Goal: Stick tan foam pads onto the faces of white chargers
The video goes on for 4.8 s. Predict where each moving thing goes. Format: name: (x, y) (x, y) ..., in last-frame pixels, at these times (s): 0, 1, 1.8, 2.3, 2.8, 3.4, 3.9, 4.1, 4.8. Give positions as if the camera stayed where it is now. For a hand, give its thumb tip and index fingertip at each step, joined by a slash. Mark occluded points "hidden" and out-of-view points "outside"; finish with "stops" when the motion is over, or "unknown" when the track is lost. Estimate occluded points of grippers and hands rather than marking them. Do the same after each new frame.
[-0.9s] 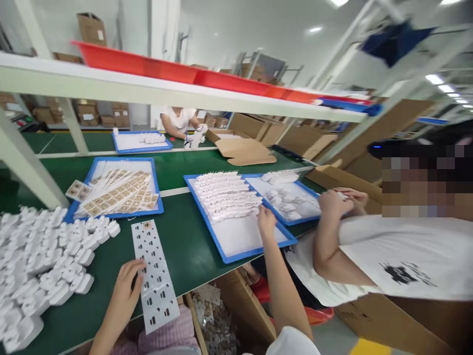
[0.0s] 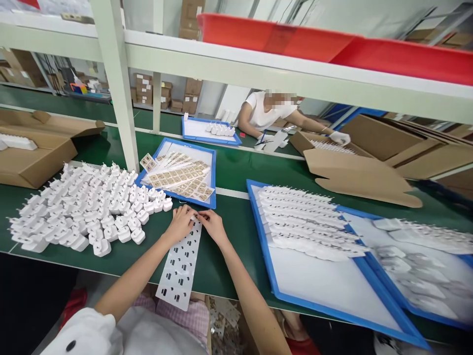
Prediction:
white perforated backing sheet: (180, 261) (196, 263) (198, 268) (193, 268) (177, 265) stops
tan foam pad: hidden (194, 218) (194, 222) (192, 237) (190, 256) (193, 247) (198, 273) (195, 272) (191, 288)
white charger: (138, 236) (138, 236) (138, 236) (138, 236) (138, 236) (168, 247) (177, 276) stops
left hand: (190, 220)/(197, 216) (196, 212)/(195, 208) (197, 215)/(196, 213) (197, 221)/(195, 217) (163, 242)/(173, 236) (172, 256)/(173, 240) (200, 306)/(180, 259) (200, 304)/(186, 264) (180, 309)/(195, 265)
right hand: (196, 212)/(197, 213) (200, 219)/(199, 223) (199, 220)/(197, 225) (206, 239)/(207, 245) (192, 249)/(194, 259) (199, 248)/(199, 259) (206, 271)/(203, 287) (206, 271)/(203, 287) (205, 292)/(200, 305)

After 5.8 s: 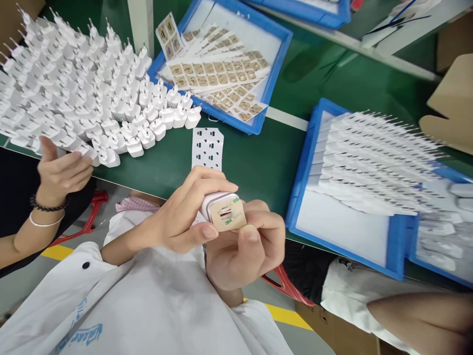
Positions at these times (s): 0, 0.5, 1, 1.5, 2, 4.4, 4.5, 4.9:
white perforated backing sheet: (207, 155) (207, 155) (207, 155) (207, 155) (207, 155) (244, 198) (233, 206) hidden
tan foam pad: (228, 214) (225, 212) (225, 211) (212, 206) (201, 199) hidden hidden hidden
white charger: (217, 206) (212, 204) (215, 204) (208, 202) (201, 196) hidden hidden hidden
left hand: (219, 234)/(240, 193) (217, 234)/(238, 190) (221, 231)/(240, 190) (218, 213)/(226, 191) (174, 184)/(211, 192) (211, 212)/(223, 217) (203, 212)/(215, 214) (185, 195)/(192, 193)
right hand: (246, 223)/(233, 234) (244, 219)/(230, 232) (244, 219)/(231, 230) (230, 208)/(221, 222) (199, 191)/(211, 206) (217, 219)/(213, 207) (218, 226)/(213, 217) unknown

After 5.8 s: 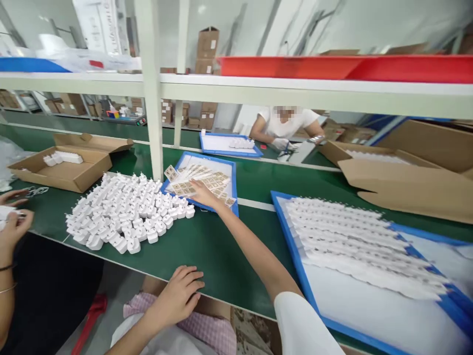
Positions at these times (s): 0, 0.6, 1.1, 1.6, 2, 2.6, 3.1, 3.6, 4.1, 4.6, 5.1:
sheet of tan foam pads: (198, 187) (187, 191) (197, 276) (203, 292) (203, 308) (230, 257) stops
tan foam pad: hidden hidden (204, 233) (208, 248) (211, 260) (216, 278) (228, 213) (253, 217) (253, 248) outside (225, 271)
white plastic ring frame: hidden hidden hidden hidden hidden hidden hidden (231, 258) (252, 284) outside hidden
left hand: (195, 292)/(206, 287) (185, 261)/(189, 245) (191, 233)/(200, 235) (204, 238)/(199, 254) (206, 257)/(197, 263) (220, 226)/(217, 220) (215, 219)/(210, 211) (228, 267)/(226, 270) (243, 275)/(235, 294) (143, 255)/(139, 245) (142, 250)/(138, 246)
right hand: (187, 197)/(184, 187) (197, 198)/(200, 206) (203, 240)/(198, 234) (207, 247)/(202, 248) (205, 266)/(200, 269) (223, 277)/(227, 287) (235, 218)/(233, 222) (257, 217)/(253, 223) (261, 254)/(258, 261) outside (232, 276)/(232, 282)

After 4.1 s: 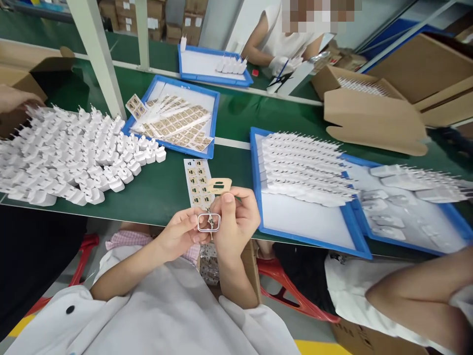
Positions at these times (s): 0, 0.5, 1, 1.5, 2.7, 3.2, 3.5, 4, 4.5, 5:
tan foam pad: (219, 184) (267, 259) (192, 207) (212, 199) (196, 214) (178, 223) stops
white plastic ring frame: (209, 223) (260, 275) hidden hidden hidden hidden hidden hidden hidden hidden
white charger: (95, 196) (95, 196) (104, 203) (115, 208) (174, 221) (166, 221) (165, 221) (167, 221) stops
left hand: (203, 213)/(196, 227) (106, 206)/(99, 197) (105, 201)/(100, 198) (117, 216)/(119, 198) (185, 240)/(176, 212) (169, 256)/(182, 210) (169, 253)/(182, 211) (175, 251)/(183, 210) stops
right hand: (226, 189)/(222, 196) (270, 262)/(271, 267) (197, 211)/(198, 215) (214, 201)/(216, 206) (200, 215)/(202, 234) (185, 225)/(188, 240) stops

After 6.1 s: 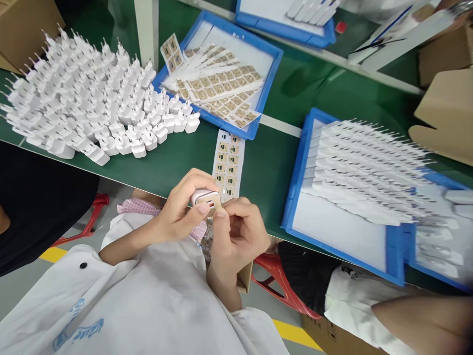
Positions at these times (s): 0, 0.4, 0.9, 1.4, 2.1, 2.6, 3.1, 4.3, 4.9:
sheet of tan foam pads: (228, 173) (228, 173) (228, 173) (228, 173) (228, 173) (228, 173) (228, 173) (225, 188) (227, 169)
tan foam pad: (209, 204) (201, 197) (202, 199) (200, 191) hidden hidden hidden hidden hidden
white charger: (204, 200) (198, 195) (201, 198) (200, 190) (251, 213) hidden hidden hidden hidden
tan foam pad: hidden hidden hidden hidden hidden hidden hidden (228, 154) (231, 177)
white charger: (192, 122) (192, 122) (192, 122) (192, 122) (192, 122) (192, 122) (192, 122) (192, 122) (201, 148)
left hand: (211, 207)/(218, 193) (200, 191)/(207, 190) (178, 192)/(209, 193) (180, 187)/(207, 186) (233, 212)/(259, 202) (200, 180)/(206, 175) (214, 167)/(220, 156) (219, 157)/(222, 144) (201, 126)/(208, 131)
right hand: (217, 206)/(218, 222) (207, 201)/(213, 220) (204, 190)/(215, 209) (192, 188)/(210, 198) (272, 210)/(252, 201) unknown

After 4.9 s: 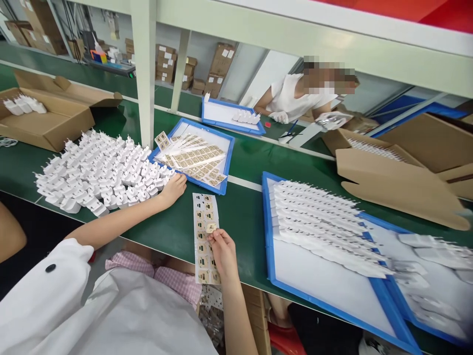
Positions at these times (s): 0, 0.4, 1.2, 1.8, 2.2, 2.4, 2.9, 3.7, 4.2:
tan foam pad: (211, 228) (217, 236) (226, 232) (237, 220) (197, 244) (199, 246) (196, 247) stops
white charger: (183, 204) (191, 236) (202, 248) (201, 248) (187, 235) stops
left hand: (185, 186)/(191, 189) (192, 245)/(187, 223) (203, 272)/(206, 239) (206, 265)/(207, 240) (188, 260)/(199, 230) (189, 254)/(204, 234) stops
right hand: (213, 230)/(213, 236) (223, 236)/(219, 251) (226, 238)/(223, 255) (237, 223)/(231, 238) (204, 246)/(205, 260) (202, 248)/(203, 264) (201, 249)/(201, 265) (200, 247)/(202, 264) (199, 247)/(200, 261)

